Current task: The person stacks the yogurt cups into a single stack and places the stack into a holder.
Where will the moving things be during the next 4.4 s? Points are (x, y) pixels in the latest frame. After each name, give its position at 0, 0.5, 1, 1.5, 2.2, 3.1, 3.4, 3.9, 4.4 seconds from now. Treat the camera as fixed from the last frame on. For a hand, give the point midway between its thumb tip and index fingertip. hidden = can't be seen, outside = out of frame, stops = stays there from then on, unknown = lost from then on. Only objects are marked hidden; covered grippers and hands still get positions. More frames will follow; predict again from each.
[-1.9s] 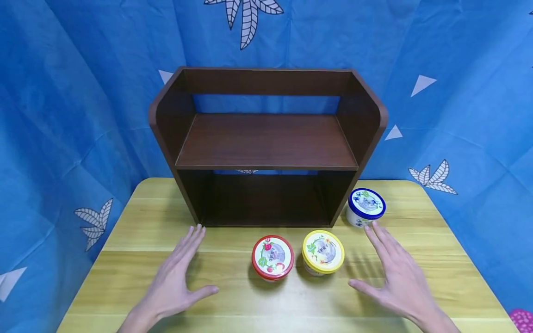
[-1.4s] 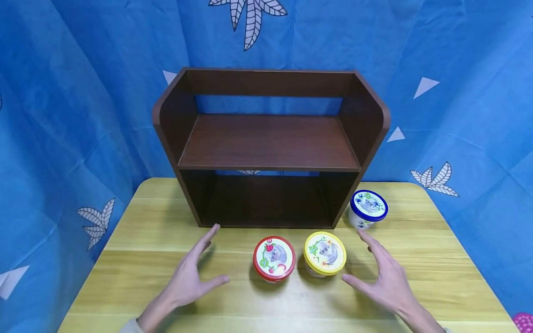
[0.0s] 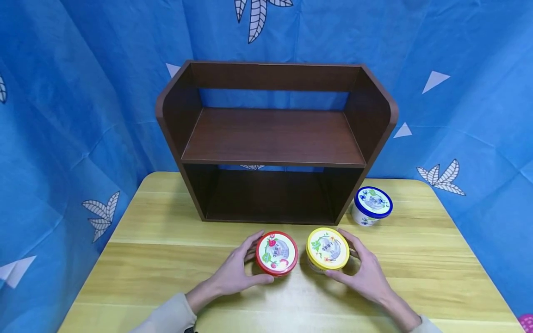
yogurt cup with yellow lid: (326, 251) (327, 251) (326, 250) (326, 251) (334, 246) (323, 228) (319, 225) (307, 228) (299, 233)
right hand: (332, 249) (332, 250) (332, 249) (332, 250) (338, 246) (331, 228) (328, 224) (316, 227) (309, 232)

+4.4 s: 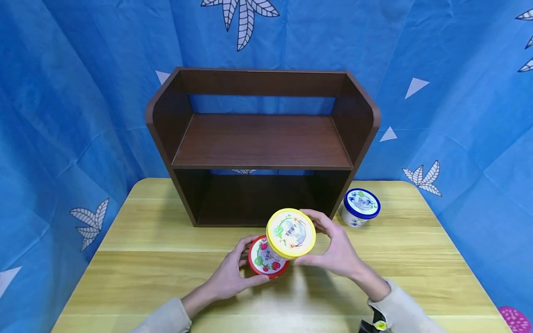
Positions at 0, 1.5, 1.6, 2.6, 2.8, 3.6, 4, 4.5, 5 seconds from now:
yogurt cup with yellow lid: (290, 235) (274, 242) (274, 242) (271, 244) stops
right hand: (299, 234) (282, 238) (282, 238) (278, 238) (278, 239) (298, 237) (319, 235) (346, 226) (370, 217)

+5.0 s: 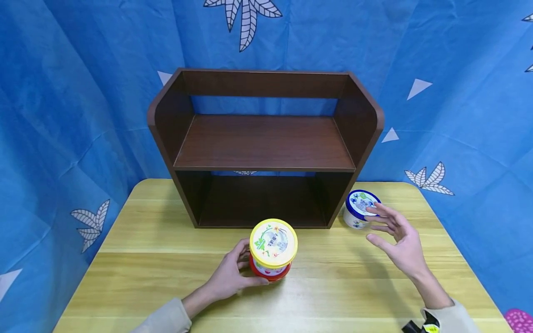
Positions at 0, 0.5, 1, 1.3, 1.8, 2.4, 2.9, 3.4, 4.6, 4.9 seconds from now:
yogurt cup with blue lid: (361, 208) (361, 208) (361, 208) (361, 208) (361, 208) (364, 209) (364, 209) (364, 209) (375, 221) (376, 223)
right hand: (373, 219) (383, 212) (386, 211) (385, 211) (381, 210) (374, 209) (371, 208) (372, 208) (384, 219) (386, 223)

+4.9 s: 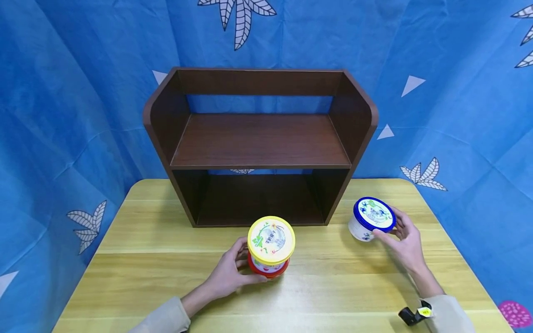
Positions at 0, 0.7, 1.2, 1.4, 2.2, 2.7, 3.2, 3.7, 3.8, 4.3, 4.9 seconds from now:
yogurt cup with blue lid: (371, 219) (364, 223) (352, 224) (345, 224) (321, 215) (306, 214) (295, 215) (286, 219) (285, 221) (279, 226) (275, 225)
right hand: (382, 219) (374, 222) (362, 224) (356, 223) (332, 212) (318, 210) (308, 208) (300, 213) (298, 215) (292, 218) (288, 217)

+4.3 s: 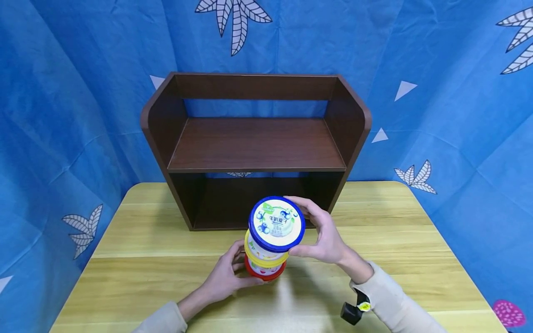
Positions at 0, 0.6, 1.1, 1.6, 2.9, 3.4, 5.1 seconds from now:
right hand: (288, 219) (284, 218) (281, 217) (281, 217) (320, 200) (348, 178) (366, 124)

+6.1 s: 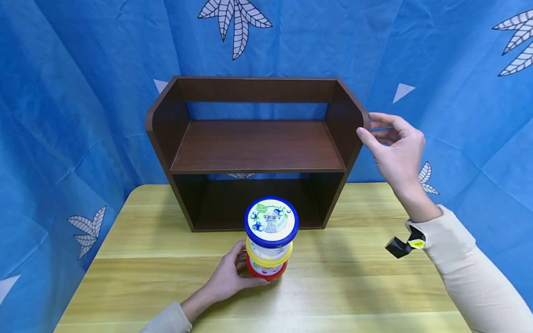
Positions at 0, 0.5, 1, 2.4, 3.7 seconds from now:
yogurt cup with red lid: (266, 272) (266, 266) (264, 258) (247, 232) (237, 197)
yogurt cup with yellow lid: (269, 260) (268, 254) (265, 245) (243, 211) (232, 162)
yogurt cup with blue lid: (272, 228) (268, 221) (265, 209) (239, 167) (223, 102)
left hand: (264, 258) (263, 253) (261, 245) (241, 221) (228, 180)

